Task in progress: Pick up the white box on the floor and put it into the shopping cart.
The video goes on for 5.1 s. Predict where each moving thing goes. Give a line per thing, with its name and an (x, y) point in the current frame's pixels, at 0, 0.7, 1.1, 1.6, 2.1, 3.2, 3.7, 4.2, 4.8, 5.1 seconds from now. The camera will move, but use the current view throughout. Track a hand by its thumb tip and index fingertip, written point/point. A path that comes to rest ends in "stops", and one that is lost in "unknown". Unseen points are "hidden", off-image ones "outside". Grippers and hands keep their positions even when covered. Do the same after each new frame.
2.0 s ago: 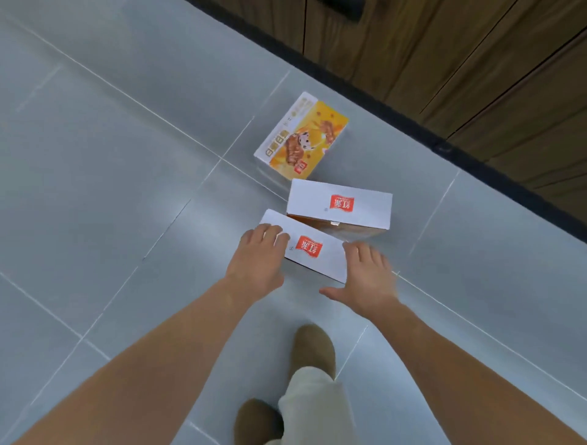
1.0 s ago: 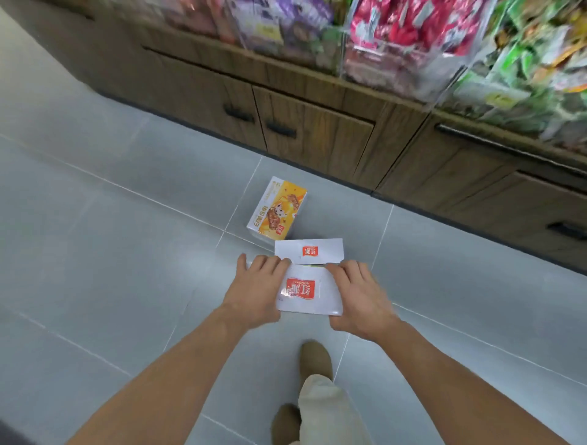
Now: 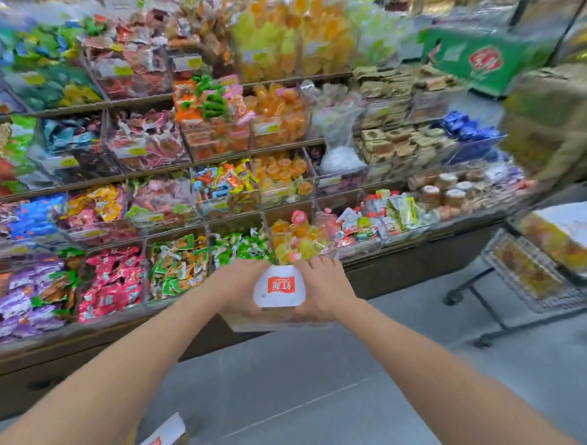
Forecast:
white and yellow snack box with red logo: (280, 294) (533, 194) outside outside outside outside outside hidden hidden hidden
left hand: (269, 308)/(271, 268) (493, 212)/(505, 197) (586, 197)/outside outside outside outside outside (479, 163)/(463, 155) (308, 369)/(284, 365) outside
right hand: (285, 310)/(297, 265) (514, 219)/(536, 205) outside outside outside outside outside (496, 158)/(491, 157) (333, 310)/(326, 300) (237, 369)/(229, 355)

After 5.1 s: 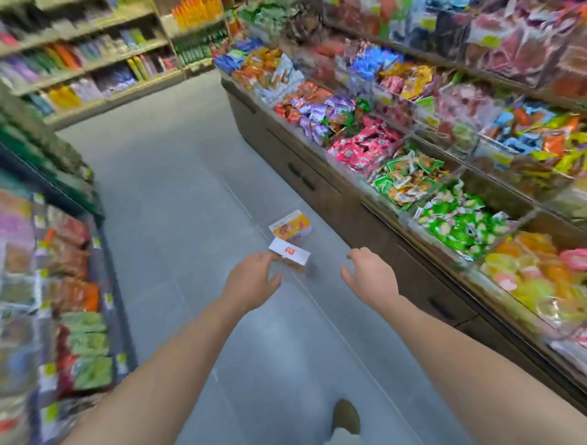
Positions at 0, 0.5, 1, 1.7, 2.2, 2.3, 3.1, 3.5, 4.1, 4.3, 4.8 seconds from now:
white and yellow snack box with red logo: (290, 253) (290, 253) (290, 253) (289, 249) (286, 234) (284, 226) (305, 179) (412, 256) outside outside hidden
left hand: (279, 272)/(276, 255) (244, 215)/(244, 207) (261, 241)/(265, 233) (279, 253)/(285, 240) (275, 238)/(281, 227) (274, 231)/(280, 219) (292, 186)/(313, 169) (386, 252)/(434, 234) outside outside unknown
right hand: (342, 263)/(350, 253) (287, 225)/(295, 221) (280, 255)/(289, 243) (284, 257)/(286, 253) (281, 242)/(283, 240) (280, 234)/(282, 232) (296, 187)/(309, 184) (388, 267)/(437, 258) outside outside unknown

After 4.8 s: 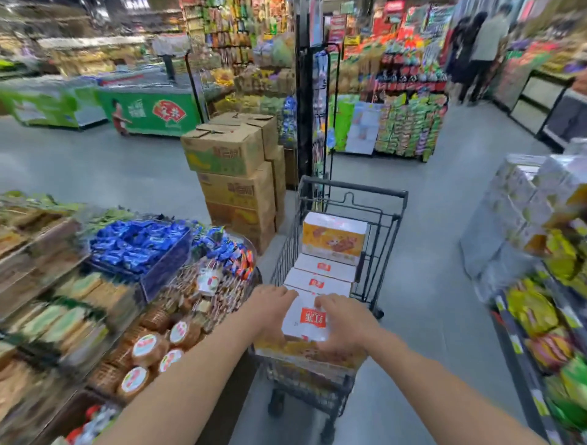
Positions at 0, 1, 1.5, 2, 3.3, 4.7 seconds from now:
white and yellow snack box with red logo: (311, 328) (331, 253) (327, 247) (332, 245) stops
left hand: (293, 339)/(296, 289) (317, 242)/(320, 224) (312, 223)/(304, 210) (254, 253)/(236, 247) unknown
right hand: (309, 342)/(314, 308) (325, 238)/(335, 233) (321, 228)/(326, 224) (266, 240)/(270, 242) unknown

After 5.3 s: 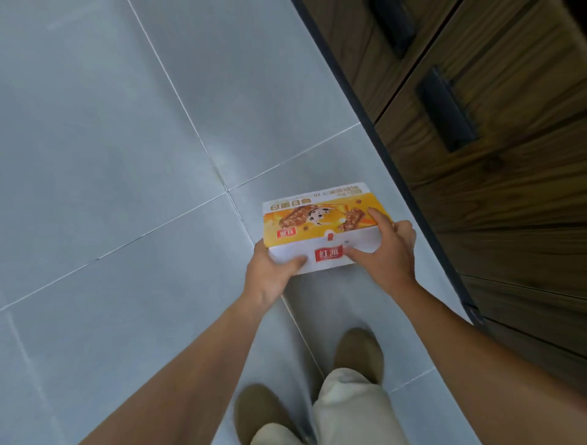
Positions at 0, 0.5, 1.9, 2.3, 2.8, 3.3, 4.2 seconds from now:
white and yellow snack box with red logo: (323, 231) (424, 283) hidden hidden hidden hidden hidden
left hand: (305, 256)/(285, 239) (270, 215)/(171, 190) unknown
right hand: (341, 247)/(368, 207) (409, 355)/outside unknown

